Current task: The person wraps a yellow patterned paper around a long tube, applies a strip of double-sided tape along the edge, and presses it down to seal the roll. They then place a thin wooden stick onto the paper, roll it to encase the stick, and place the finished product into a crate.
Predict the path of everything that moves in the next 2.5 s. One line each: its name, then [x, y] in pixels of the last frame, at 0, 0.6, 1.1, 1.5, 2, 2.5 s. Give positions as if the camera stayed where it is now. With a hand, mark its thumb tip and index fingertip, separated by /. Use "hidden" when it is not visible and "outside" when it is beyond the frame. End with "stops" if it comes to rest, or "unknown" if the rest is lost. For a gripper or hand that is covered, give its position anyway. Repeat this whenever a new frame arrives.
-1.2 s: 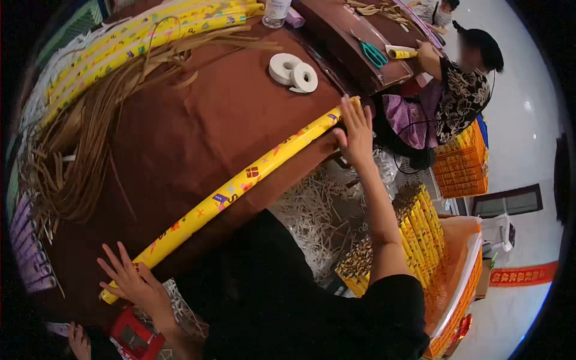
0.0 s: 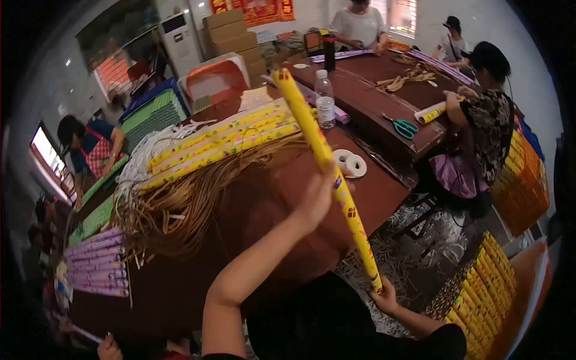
yellow patterned wrapped tube: [337, 178] [459, 266] [486, 292] hidden hidden hidden
left hand: [338, 169]/[343, 165] [370, 288]/[372, 283] [362, 293]/[364, 287] [358, 290]/[360, 284] [363, 290]/[363, 285] [344, 268]/[352, 263]
right hand: [368, 290]/[371, 283] [450, 255]/[446, 261] [489, 275]/[477, 288] [466, 262]/[477, 257] [455, 271]/[471, 260] [429, 280]/[433, 276]

